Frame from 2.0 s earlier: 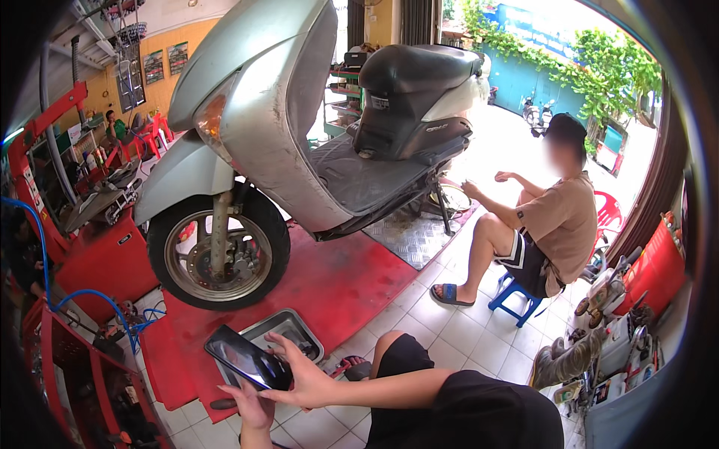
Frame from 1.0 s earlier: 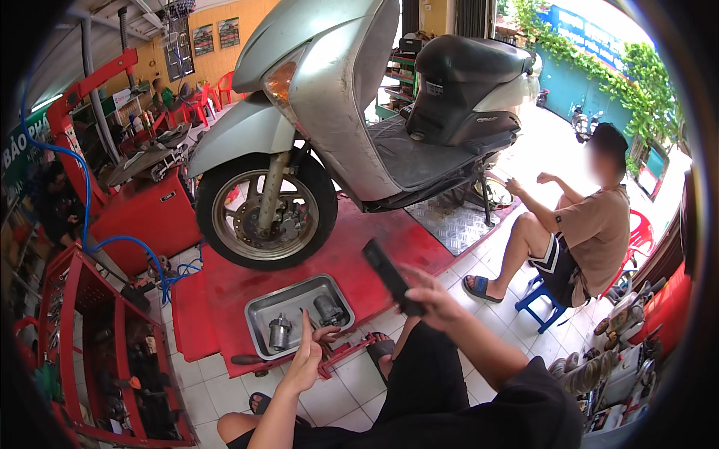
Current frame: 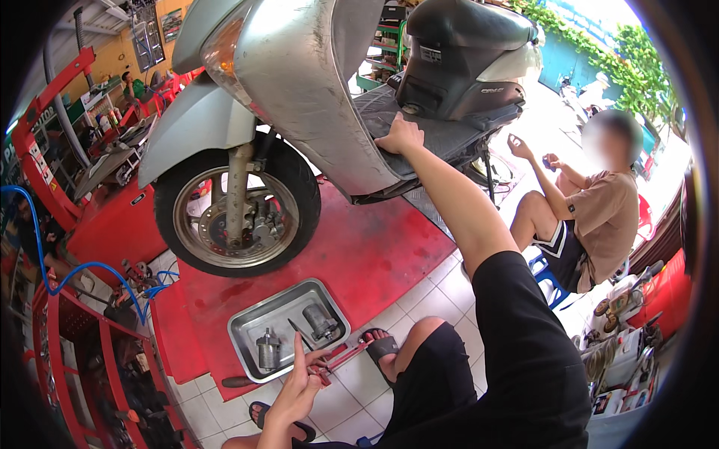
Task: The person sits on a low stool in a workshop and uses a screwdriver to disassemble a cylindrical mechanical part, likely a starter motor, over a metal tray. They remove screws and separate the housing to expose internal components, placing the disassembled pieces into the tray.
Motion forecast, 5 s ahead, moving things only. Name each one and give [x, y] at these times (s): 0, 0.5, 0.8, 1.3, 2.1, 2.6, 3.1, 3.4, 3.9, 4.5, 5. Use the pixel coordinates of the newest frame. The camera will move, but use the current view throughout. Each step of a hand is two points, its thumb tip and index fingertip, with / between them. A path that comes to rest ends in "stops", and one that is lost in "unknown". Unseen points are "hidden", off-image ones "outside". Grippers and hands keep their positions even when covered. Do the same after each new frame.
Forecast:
cylindrical metal starter motor: [268, 350] [268, 350] [269, 348] [273, 347] [239, 351] [241, 351] [257, 348] [256, 342] stops
long black screwdriver shaft: [301, 335] [301, 335] [301, 335] [297, 329] [287, 294] [259, 322] [269, 335] [271, 332] [258, 358] [264, 355] [270, 356]
left hand: [321, 374]/[293, 333] [310, 368]/[280, 338] [278, 360]/[254, 340] [283, 357]/[250, 337] [238, 346]/[239, 337] [200, 348]/[231, 330] [214, 342]/[246, 328] [214, 339]/[238, 326] [211, 339]/[238, 326] [219, 337]/[235, 328] [225, 336]/[236, 327]
right hand: [376, 144]/[404, 114] [448, 172]/[445, 163] [335, 339]/[335, 330] [314, 352]/[313, 346] [306, 306]/[305, 310] [284, 327]/[285, 335] [301, 338]/[292, 346] [306, 342]/[293, 344] [305, 360]/[299, 365] [310, 355]/[308, 361] [309, 357]/[314, 372]

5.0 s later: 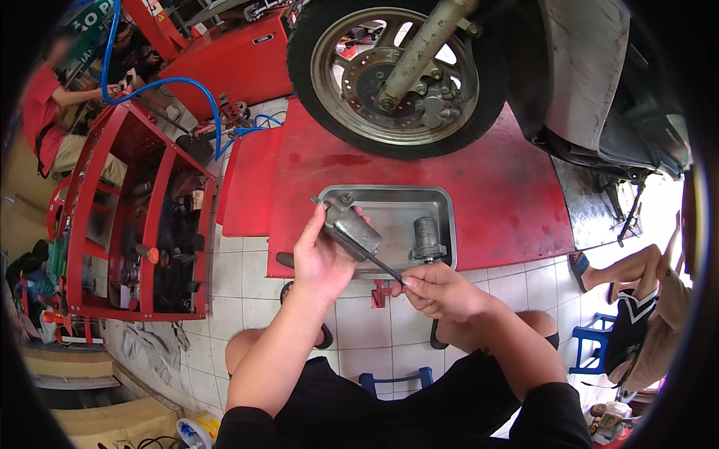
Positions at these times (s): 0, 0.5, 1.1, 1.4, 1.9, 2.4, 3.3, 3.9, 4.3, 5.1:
cylindrical metal starter motor: [349, 227] [348, 226] [360, 242] [362, 243] stops
long black screwdriver shaft: [375, 260] [376, 252] [385, 281] [387, 299] [386, 300] [385, 300] [386, 295] [388, 295] [385, 283] [388, 293]
left hand: [319, 206]/[337, 201] [316, 205]/[335, 201] [335, 211]/[352, 215] [339, 211]/[354, 217] [338, 214]/[358, 220] [339, 214]/[355, 220] [338, 213]/[348, 218] [339, 212]/[348, 217] [347, 213]/[352, 220] [349, 215]/[356, 225]
right hand: [406, 279]/[397, 298] [410, 274]/[407, 265] [401, 313]/[394, 302] [396, 322]/[378, 310] [396, 325]/[383, 312] [394, 325]/[384, 311] [391, 317]/[381, 305] [393, 315]/[386, 299] [392, 315]/[389, 291] [389, 310]/[378, 301]

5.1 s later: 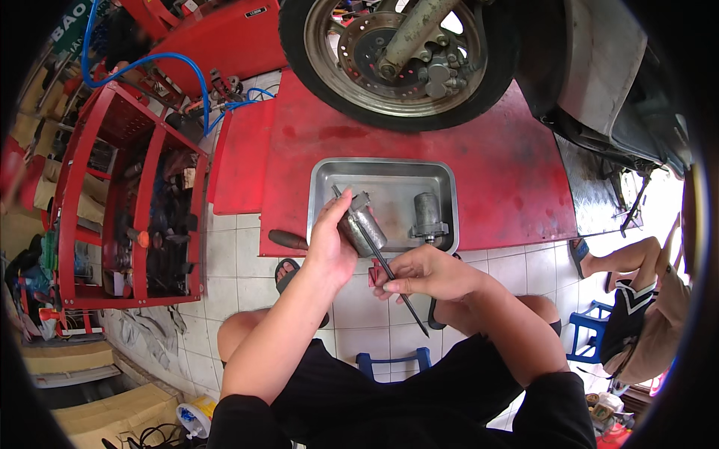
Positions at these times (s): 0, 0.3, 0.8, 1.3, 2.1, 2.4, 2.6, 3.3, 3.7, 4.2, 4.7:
cylindrical metal starter motor: [361, 224] [361, 226] [358, 224] [357, 221] [315, 206] [313, 206] [307, 208] stops
long black screwdriver shaft: [389, 273] [392, 278] [391, 267] [392, 267] [404, 217] [382, 215] [355, 234] [362, 245] [435, 244] [422, 238] [371, 233]
small dark screw: hidden hidden hidden hidden [395, 231] [365, 208] hidden hidden hidden [343, 238] [346, 238]
left hand: [348, 189]/[355, 199] [347, 191]/[355, 200] [340, 190]/[356, 196] [349, 190]/[344, 192] [303, 173]/[291, 178] [298, 171]/[290, 177] [289, 174]/[284, 179] [282, 174]/[284, 180] stops
right hand: [390, 292]/[378, 281] [398, 297]/[385, 282] [397, 296]/[386, 274] [396, 293]/[390, 272] [429, 242]/[421, 234] [405, 243]/[401, 233] [384, 253]/[377, 243] [402, 253]/[392, 247] [452, 246]/[449, 245] [441, 247]/[436, 245] [394, 250]/[391, 241]

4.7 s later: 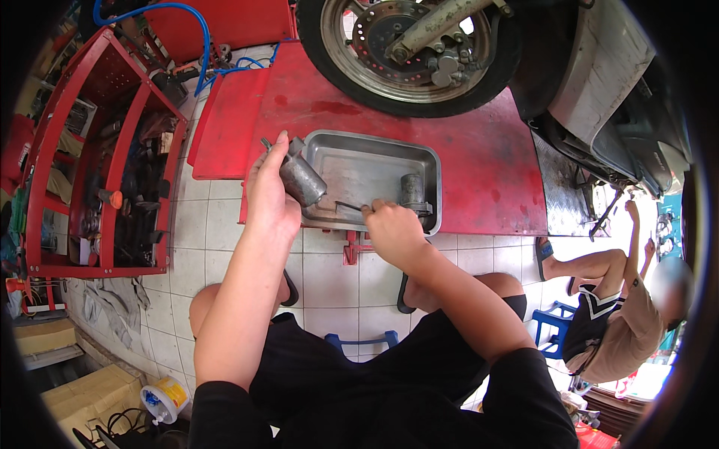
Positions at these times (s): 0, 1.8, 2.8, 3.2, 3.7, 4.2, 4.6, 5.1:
cylindrical metal starter motor: [299, 175] [300, 176] [325, 172] [331, 163] [339, 175] [344, 179] stops
long black screwdriver shaft: [355, 208] [346, 196] [384, 184] [398, 174] [369, 201] [357, 215] [361, 208] [359, 214]
left hand: [281, 135]/[285, 144] [280, 139]/[285, 143] [289, 136]/[324, 143] [281, 135]/[334, 131] [317, 149]/[345, 143] [310, 149]/[336, 149] [305, 150]/[333, 151] [313, 157]/[338, 152]
right hand: [377, 226]/[374, 218] [369, 217]/[364, 207] [406, 202]/[394, 203] [412, 200]/[393, 201] [398, 233]/[377, 235] [395, 236]/[381, 239] [394, 232]/[381, 236] [391, 234]/[376, 241]

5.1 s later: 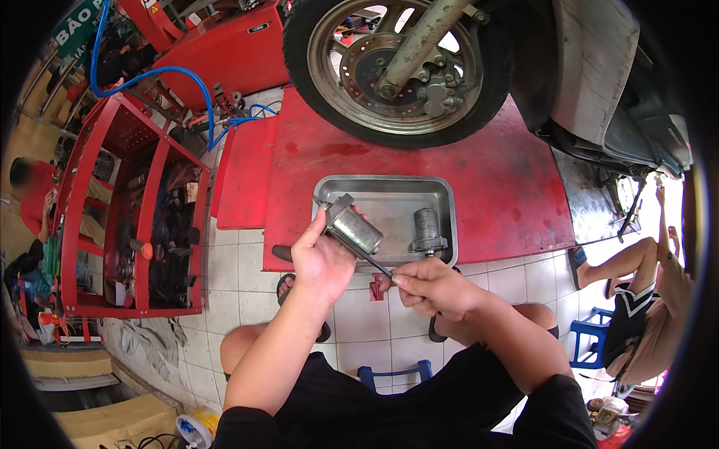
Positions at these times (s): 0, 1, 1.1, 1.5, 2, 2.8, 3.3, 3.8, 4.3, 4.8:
cylindrical metal starter motor: [353, 227] [361, 240] [363, 241] [362, 241] stops
long black screwdriver shaft: [367, 258] [386, 296] [387, 298] [383, 294] [383, 295] [386, 293] [384, 296] stops
left hand: [317, 209]/[342, 200] [335, 213]/[356, 213] [335, 213]/[356, 214] [337, 212]/[357, 213] [335, 212]/[357, 213] [333, 210]/[352, 213] stops
right hand: [400, 275]/[387, 283] [394, 320]/[376, 304] [394, 321]/[377, 305] [391, 322]/[377, 307] [390, 322]/[377, 306] [396, 328]/[383, 310] [392, 322]/[380, 311] [391, 319]/[380, 313] [391, 317]/[378, 305] [391, 312]/[379, 302]

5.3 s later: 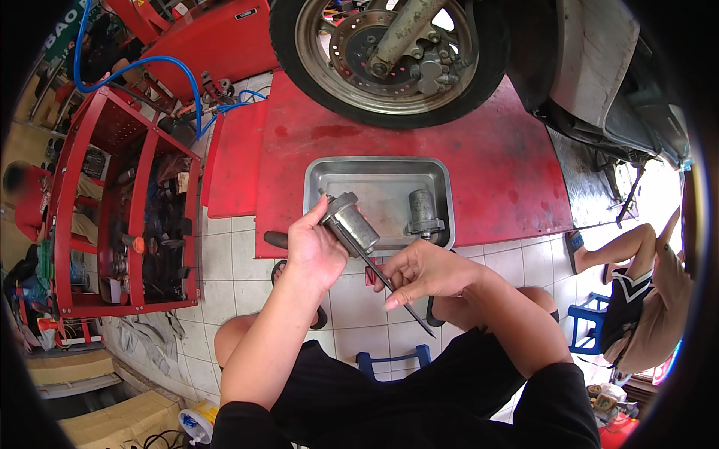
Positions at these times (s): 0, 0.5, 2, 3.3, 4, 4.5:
cylindrical metal starter motor: [351, 224] [349, 224] [296, 211] stops
long black screwdriver shaft: [385, 280] [386, 279] [388, 208] [352, 231] [350, 216] [354, 245]
small dark screw: hidden hidden [365, 198] [328, 226] [326, 217] hidden
left hand: [320, 195]/[345, 196] [319, 195]/[345, 196] [274, 186]/[279, 184] [266, 186]/[280, 185] stops
right hand: [390, 303]/[375, 287] [387, 301]/[371, 286] [411, 232]/[412, 228] [389, 247]/[381, 237] [384, 236]/[374, 225] [396, 257]/[379, 245]

